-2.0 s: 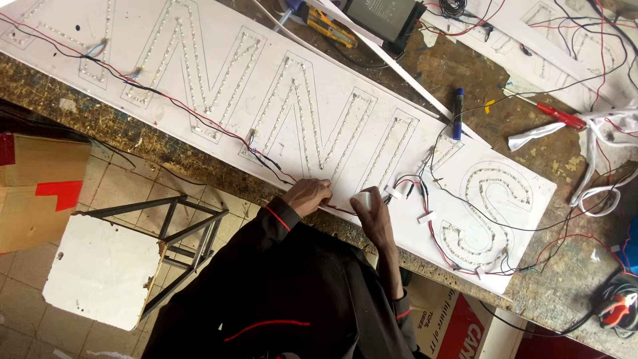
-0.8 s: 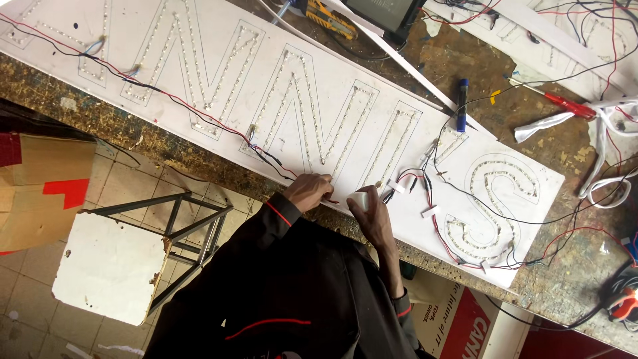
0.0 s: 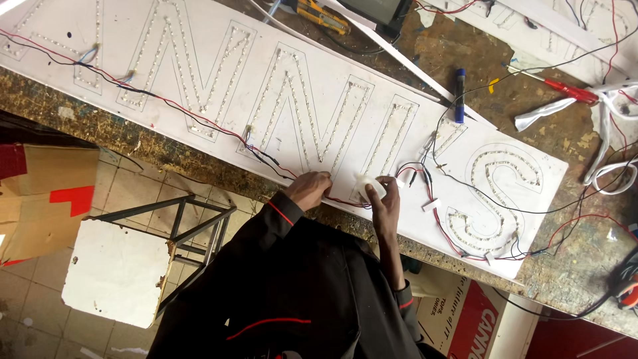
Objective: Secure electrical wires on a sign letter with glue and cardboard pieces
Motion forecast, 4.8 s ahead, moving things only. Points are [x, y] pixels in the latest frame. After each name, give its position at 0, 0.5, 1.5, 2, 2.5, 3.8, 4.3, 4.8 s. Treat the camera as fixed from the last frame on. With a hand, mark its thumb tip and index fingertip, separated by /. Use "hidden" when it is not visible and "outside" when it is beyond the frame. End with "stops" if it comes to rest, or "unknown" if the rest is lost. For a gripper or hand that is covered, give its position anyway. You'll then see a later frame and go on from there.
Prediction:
small white glue bottle: [370, 187] [354, 176] stops
left hand: [327, 184]/[323, 192] [333, 185]/[327, 190] [331, 188]/[327, 194] [329, 188]/[325, 195] [329, 186]/[326, 192] [302, 168]/[303, 161] [267, 148]/[276, 141] [287, 172]/[285, 171]
right hand: [364, 185]/[370, 183] [346, 180]/[356, 172] [342, 201]/[347, 200] stops

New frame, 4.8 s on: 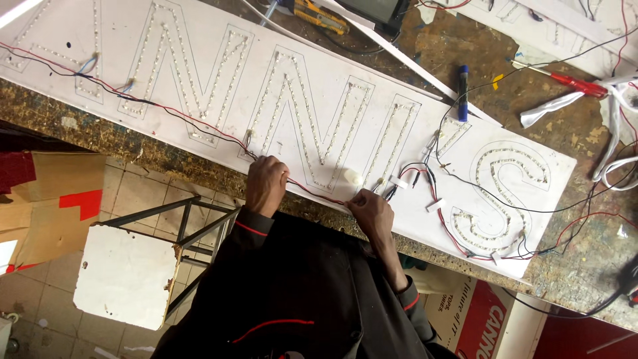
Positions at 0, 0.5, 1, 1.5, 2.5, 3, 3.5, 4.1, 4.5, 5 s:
left hand: [288, 176]/[286, 175] [274, 170]/[276, 166] [247, 153]/[256, 144] [254, 162]/[255, 165] [227, 151]/[225, 143] [223, 158]/[217, 154] [229, 159]/[224, 159] [240, 155]/[226, 146] [238, 154]/[225, 145] [291, 173]/[289, 171]

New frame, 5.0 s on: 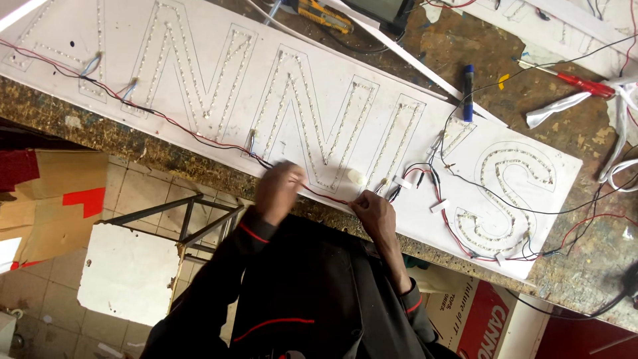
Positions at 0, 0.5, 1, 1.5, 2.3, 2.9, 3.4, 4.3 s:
long white cardboard strip: [14, 8] [14, 8] [14, 8] [14, 8] outside outside [176, 0] [283, 75]
small white cardboard piece: hidden hidden hidden hidden hidden hidden [373, 98] [359, 204]
left hand: [293, 174]/[291, 172] [331, 193]/[327, 199] [328, 192]/[327, 198] [330, 197]/[329, 196] [350, 166]/[350, 163] [366, 66]/[374, 55] [368, 95]/[366, 95] [334, 197]/[331, 196]
right hand: [349, 206]/[355, 207] [350, 208]/[354, 208] [382, 204]/[389, 206] [376, 204]/[367, 196] [373, 48]/[380, 38] [382, 80]/[380, 80] [378, 101]/[377, 101] [358, 206]/[355, 203]

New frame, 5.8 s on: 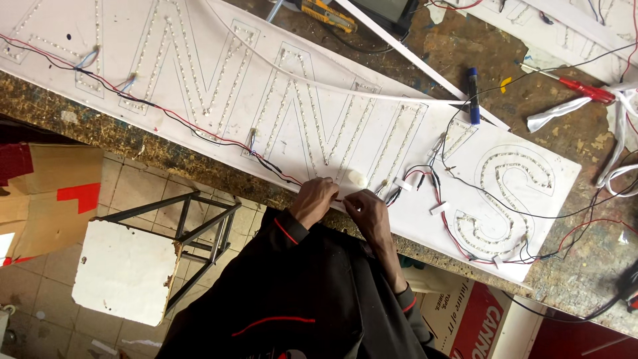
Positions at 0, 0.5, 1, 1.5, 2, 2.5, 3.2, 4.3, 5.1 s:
small white glue bottle: [355, 177] [355, 177] [355, 177] [355, 177] [355, 177] [369, 186] [372, 186] [376, 167] [358, 167]
small white cardboard piece: [340, 202] [339, 202] [340, 201] [347, 202] [353, 203] hidden hidden hidden hidden
right hand: [342, 202]/[344, 201] [345, 205]/[345, 201] [344, 203]/[345, 203] [346, 202]/[351, 202] [352, 205]/[355, 204] [367, 194]/[373, 179] [363, 188]/[364, 179] [369, 175]/[384, 164] [345, 206]/[344, 207]

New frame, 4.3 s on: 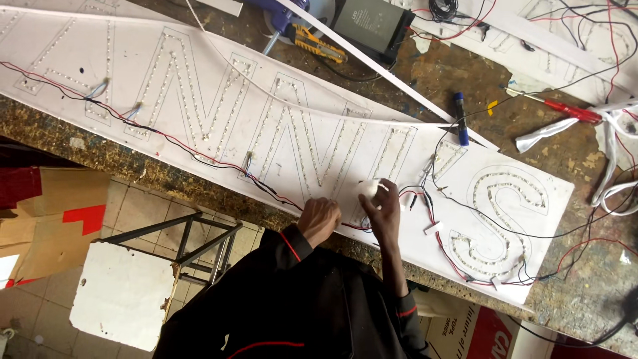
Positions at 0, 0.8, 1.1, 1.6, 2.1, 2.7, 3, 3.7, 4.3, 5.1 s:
small white glue bottle: [368, 188] [351, 189] stops
left hand: [337, 214]/[326, 225] [336, 214]/[331, 224] [335, 215]/[330, 225] [331, 216]/[325, 224] [308, 203]/[307, 202] [275, 199]/[274, 189] [276, 197]/[275, 196] [296, 192]/[286, 201] [315, 203]/[302, 204] [304, 209]/[308, 213]
right hand: [360, 196]/[375, 185] [339, 227]/[338, 227] [340, 226]/[338, 225] [337, 226]/[338, 225] [335, 224]/[339, 230] [339, 227]/[342, 232] [335, 222]/[337, 226] [338, 221]/[339, 222] [343, 220]/[343, 223] [341, 226]/[340, 227]

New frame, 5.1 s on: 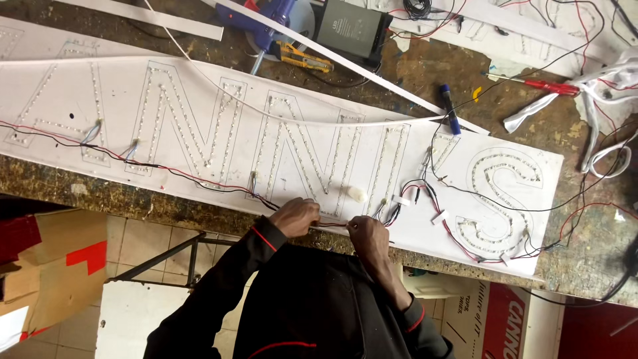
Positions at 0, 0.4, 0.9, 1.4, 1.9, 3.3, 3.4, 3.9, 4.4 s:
left hand: [311, 218]/[315, 221] [316, 206]/[317, 209] [313, 211]/[315, 215] [310, 215]/[312, 221] [293, 211]/[292, 212] [277, 203]/[280, 205] [276, 204]/[281, 207] [279, 204]/[283, 205] [282, 201]/[281, 205]
right hand: [348, 228]/[347, 230] [346, 226]/[346, 226] [347, 227]/[346, 228] [352, 229]/[348, 228] [315, 220]/[316, 218] [306, 213]/[306, 218] [305, 213]/[304, 218] [300, 217]/[303, 217] [302, 218]/[305, 220]

